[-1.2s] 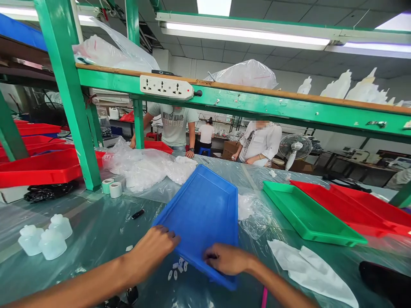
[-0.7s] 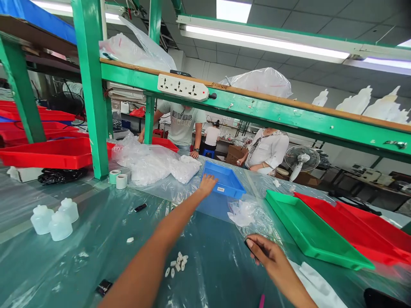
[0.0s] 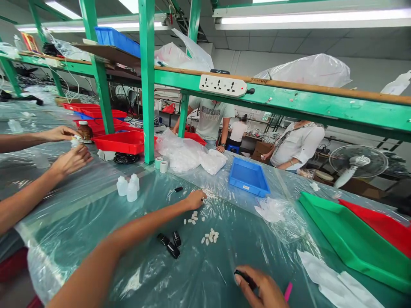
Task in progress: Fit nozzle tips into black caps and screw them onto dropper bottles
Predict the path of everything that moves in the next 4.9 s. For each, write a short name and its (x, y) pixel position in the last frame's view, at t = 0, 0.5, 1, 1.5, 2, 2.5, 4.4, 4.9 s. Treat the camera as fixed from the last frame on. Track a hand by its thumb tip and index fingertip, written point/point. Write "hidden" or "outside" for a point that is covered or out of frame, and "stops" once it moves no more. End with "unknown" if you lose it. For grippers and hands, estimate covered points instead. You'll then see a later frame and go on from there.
small black cap: (245, 278) (185, 262) (183, 262) (181, 261) (181, 261) (181, 261) (181, 261) hidden
small black cap: hidden (168, 239) (202, 266) (239, 293) (227, 261) (228, 264) hidden hidden
translucent white dropper bottle: (132, 191) (132, 191) (132, 191) (132, 191) (132, 191) (132, 191) (165, 171) (137, 196)
left hand: (202, 201)/(207, 202) (171, 243)/(175, 230) (214, 276)/(214, 269) (242, 286)/(243, 284) (224, 258)/(230, 256) (224, 261)/(228, 257) unknown
right hand: (237, 272)/(233, 275) (181, 266)/(180, 257) (292, 289)/(288, 282) (257, 269)/(248, 268) (219, 237)/(215, 235) (241, 282)/(234, 279) (156, 174)/(163, 167) (130, 199)/(136, 194)

